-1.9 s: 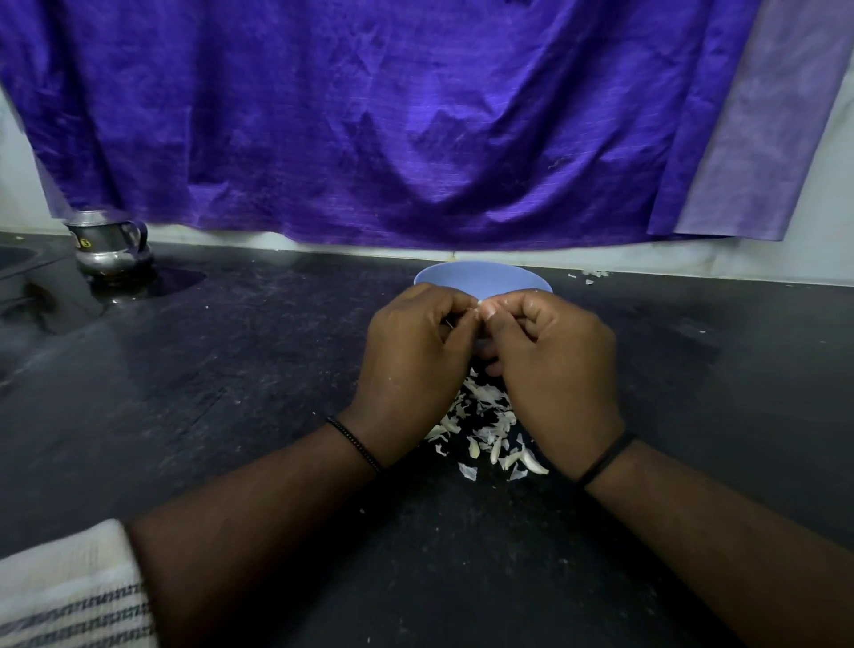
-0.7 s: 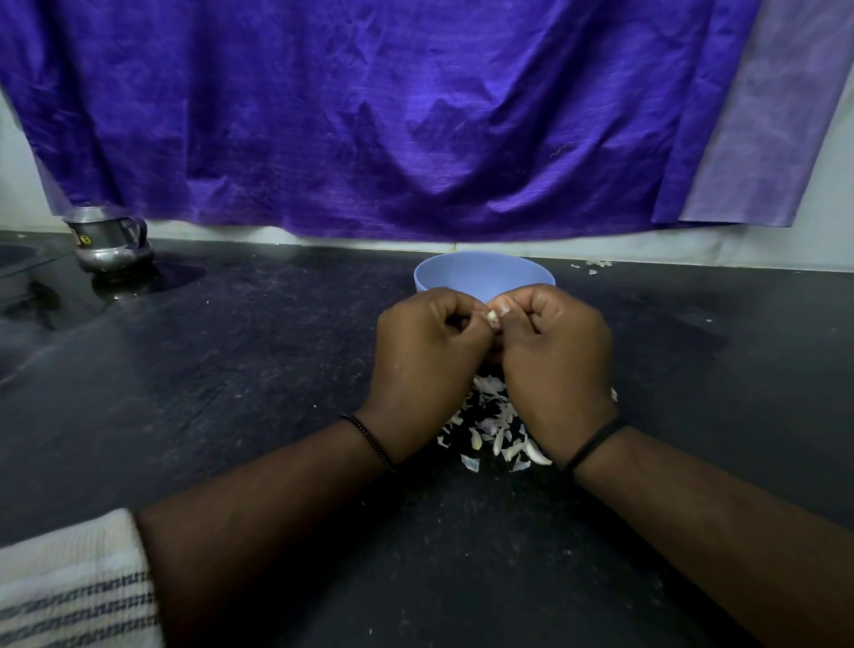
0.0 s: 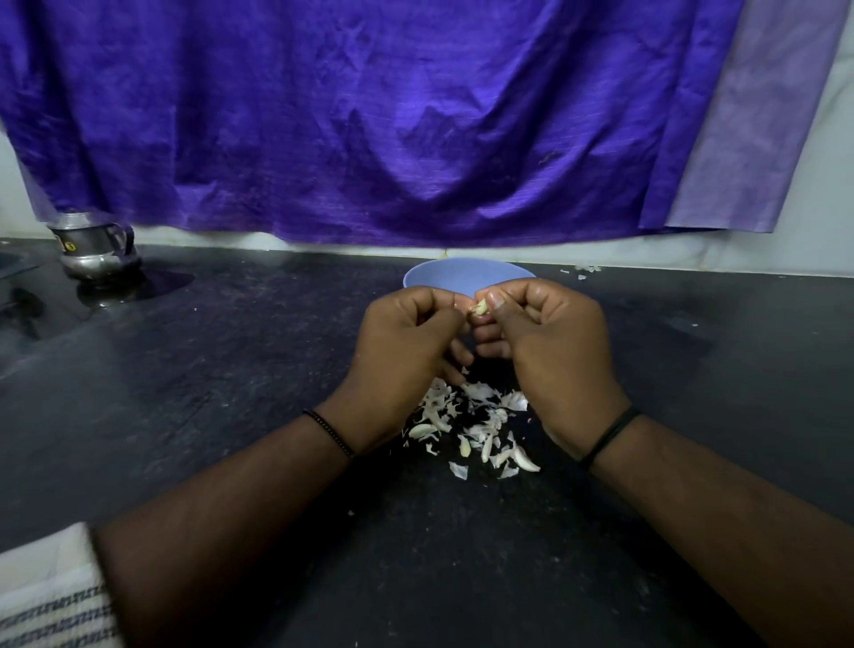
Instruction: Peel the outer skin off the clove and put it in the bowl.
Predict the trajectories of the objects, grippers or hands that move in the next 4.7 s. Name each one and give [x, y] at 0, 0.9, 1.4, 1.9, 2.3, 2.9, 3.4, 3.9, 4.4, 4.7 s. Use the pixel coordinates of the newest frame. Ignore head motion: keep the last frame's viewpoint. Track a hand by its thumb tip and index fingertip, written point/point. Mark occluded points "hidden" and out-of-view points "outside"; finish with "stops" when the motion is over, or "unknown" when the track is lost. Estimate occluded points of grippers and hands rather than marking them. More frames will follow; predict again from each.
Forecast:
small garlic clove: [480, 307] [472, 308] [474, 314] [475, 309] [479, 310] [485, 311] [473, 308] [471, 312] [466, 329] [471, 320]
left hand: [458, 314]/[469, 318] [458, 309]/[470, 308] [459, 313]/[473, 316] [454, 310]/[464, 319] [458, 312]/[466, 323] [476, 314]/[475, 297] [463, 307]/[462, 306] [460, 307]/[462, 308] [451, 302]/[455, 305] [435, 295]/[441, 298]
right hand: [492, 297]/[479, 306] [480, 309]/[473, 305] [482, 315]/[470, 309] [481, 316]/[468, 308] [481, 312]/[469, 306] [486, 314]/[477, 309] [473, 317]/[465, 304] [473, 316]/[466, 315] [468, 331]/[466, 320] [474, 319]/[472, 313]

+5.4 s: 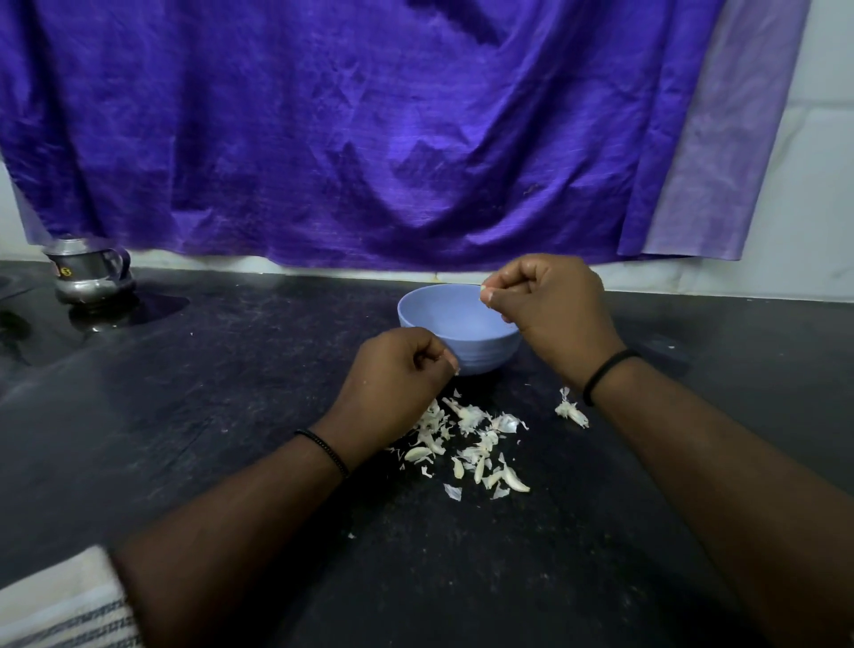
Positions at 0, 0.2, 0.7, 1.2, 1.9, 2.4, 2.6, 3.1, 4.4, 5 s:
long curved garlic clove: [515, 480] [515, 480] [515, 480] [517, 484] [488, 377] [484, 361] [482, 359] [461, 363] [472, 344] [474, 349]
left hand: [449, 358]/[450, 370] [437, 356]/[440, 368] [446, 361]/[432, 379] [463, 384]/[447, 396] [480, 362]/[468, 382] [481, 367]/[484, 399] [474, 366]/[484, 390] [459, 365]/[440, 396] [451, 355]/[460, 375] [476, 363]/[458, 351]
right hand: [483, 291]/[488, 293] [476, 279]/[472, 283] [481, 346]/[500, 367] [491, 480]/[508, 459] [494, 392]/[500, 371] [480, 372]/[486, 357] [482, 362]/[480, 358] [461, 363]/[477, 378] [484, 339]/[473, 363] [483, 341]/[479, 368]

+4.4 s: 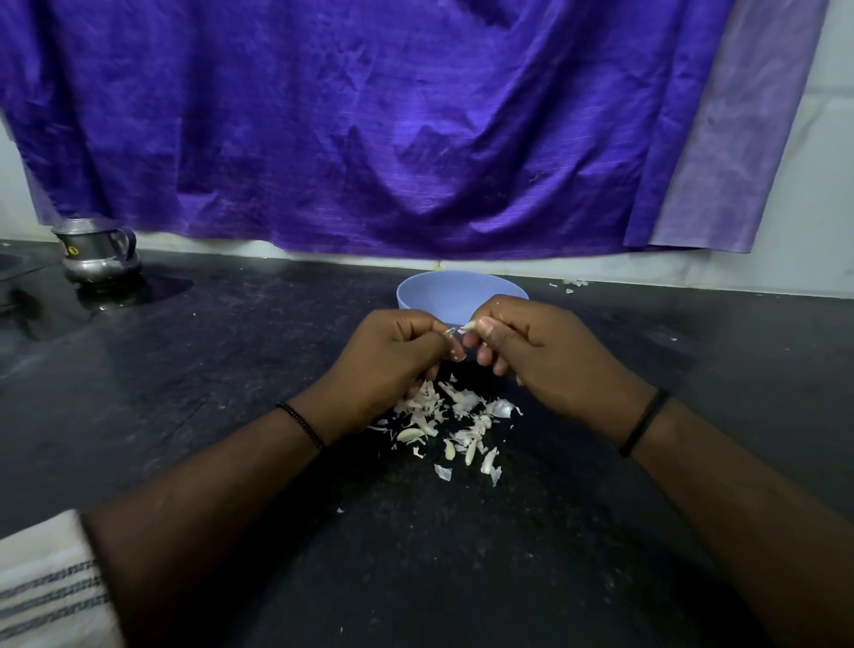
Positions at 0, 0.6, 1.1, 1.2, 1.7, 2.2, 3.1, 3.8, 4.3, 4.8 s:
long curved garlic clove: [467, 327] [469, 332] [466, 340] [465, 344] [464, 347] [467, 333] [476, 308] [458, 322] stops
left hand: [446, 338]/[455, 358] [470, 346]/[452, 334] [463, 347]/[452, 333] [462, 348]/[453, 335] [448, 344]/[461, 334] [456, 330]/[451, 328] [443, 313]/[462, 304] [445, 324]/[456, 330] [447, 320]/[450, 331] [442, 317]/[446, 329]
right hand: [480, 323]/[468, 347] [478, 325]/[473, 351] [471, 332]/[462, 363] [470, 339]/[464, 370] [465, 349]/[467, 376] [468, 336]/[470, 360] [478, 307]/[475, 338] [466, 320]/[461, 355] [461, 318]/[459, 355] [463, 320]/[456, 314]

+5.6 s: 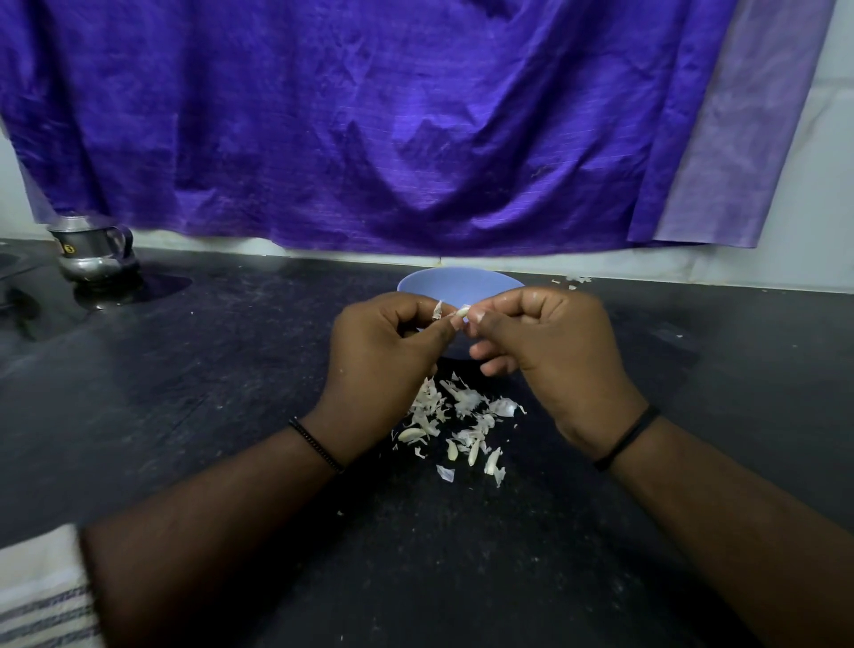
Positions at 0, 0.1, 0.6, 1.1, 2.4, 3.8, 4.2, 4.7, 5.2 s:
long curved garlic clove: [463, 311] [463, 314] [467, 317] [468, 318] [471, 321] [472, 324] [476, 323] [471, 332] [473, 325]
left hand: [455, 316]/[459, 319] [454, 318]/[458, 322] [456, 328]/[458, 332] [457, 325]/[458, 335] [462, 328]/[461, 342] [466, 339]/[467, 353] [468, 326]/[461, 321] [459, 323]/[463, 330] [457, 318]/[461, 324]
right hand: [473, 312]/[472, 318] [470, 315]/[469, 323] [474, 318]/[466, 316] [474, 317]/[463, 318] [473, 325]/[468, 324] [477, 326]/[477, 332] [478, 327]/[480, 332] [469, 331]/[472, 341] [478, 328]/[473, 330]

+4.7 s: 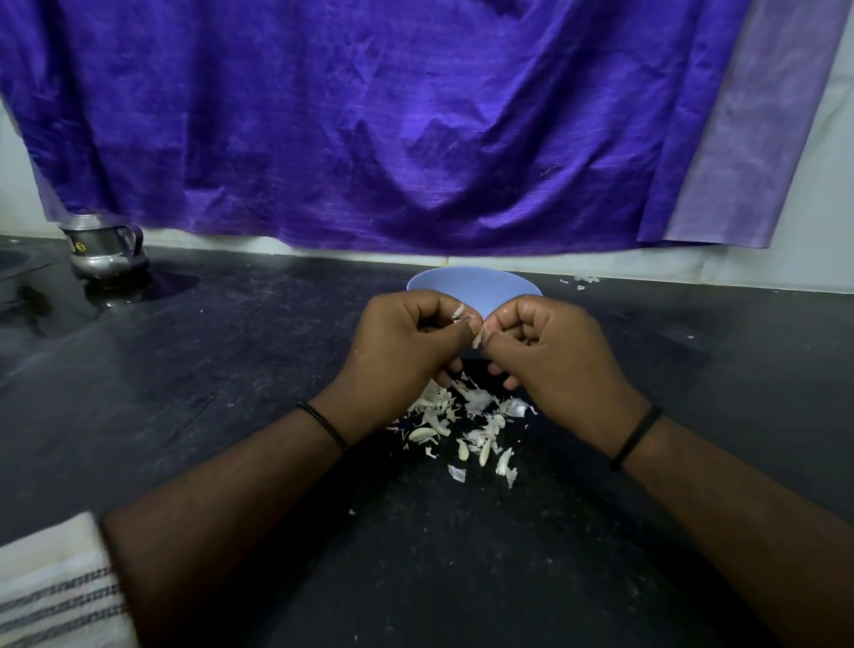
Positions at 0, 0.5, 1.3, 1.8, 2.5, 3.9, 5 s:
long curved garlic clove: [482, 331] [484, 325] [471, 326] [486, 338] [482, 328] [469, 312] [476, 334]
left hand: [470, 322]/[474, 329] [468, 317]/[472, 323] [456, 311]/[459, 321] [474, 328]/[475, 343] [464, 323]/[469, 341] [465, 316]/[467, 337] [480, 340]/[469, 351]
right hand: [480, 330]/[483, 340] [489, 327]/[485, 329] [477, 332]/[480, 330] [484, 340]/[491, 350] [490, 335]/[486, 347] [496, 324]/[483, 338] [483, 333]/[478, 334]

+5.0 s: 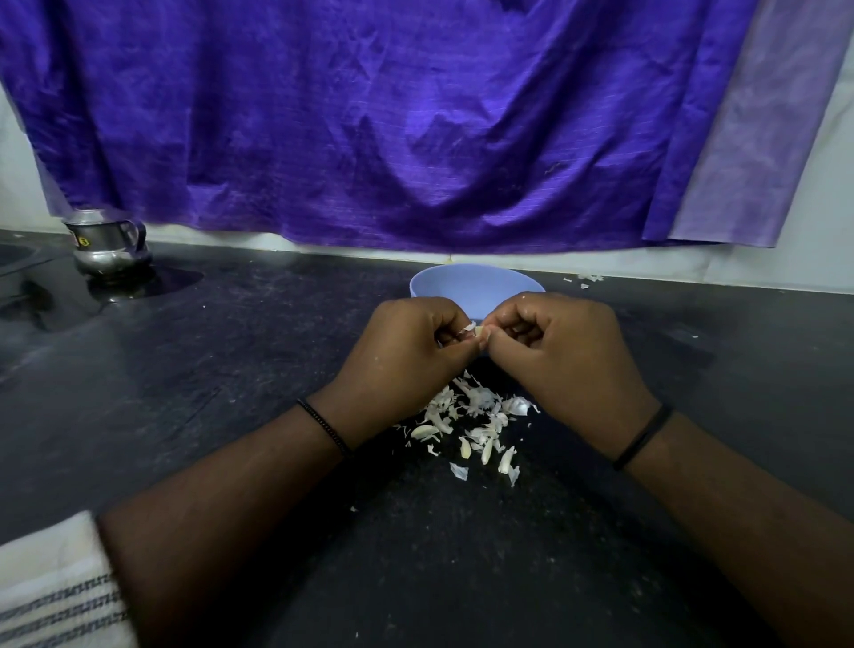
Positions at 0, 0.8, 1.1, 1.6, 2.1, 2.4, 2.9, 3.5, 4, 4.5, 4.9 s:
long curved garlic clove: [479, 331] [481, 329] [484, 324] [482, 328] [478, 319] [468, 316] [477, 327] [479, 322] [481, 325] [461, 301] [468, 303]
left hand: [483, 338]/[472, 348] [479, 341]/[473, 351] [481, 322]/[471, 347] [478, 332]/[483, 349] [466, 323]/[475, 343] [456, 317]/[459, 336] [470, 329]/[470, 343] [470, 325]/[478, 337] [475, 324]/[474, 349] [448, 302]/[456, 329] [451, 302]/[467, 329]
right hand: [486, 330]/[481, 332] [490, 330]/[487, 335] [495, 321]/[495, 331] [490, 319]/[487, 326] [497, 315]/[520, 348] [493, 343]/[489, 320] [478, 326]/[489, 323] [484, 318]/[492, 318] [488, 319]/[496, 321] [480, 318]/[479, 343] [506, 313]/[484, 309]

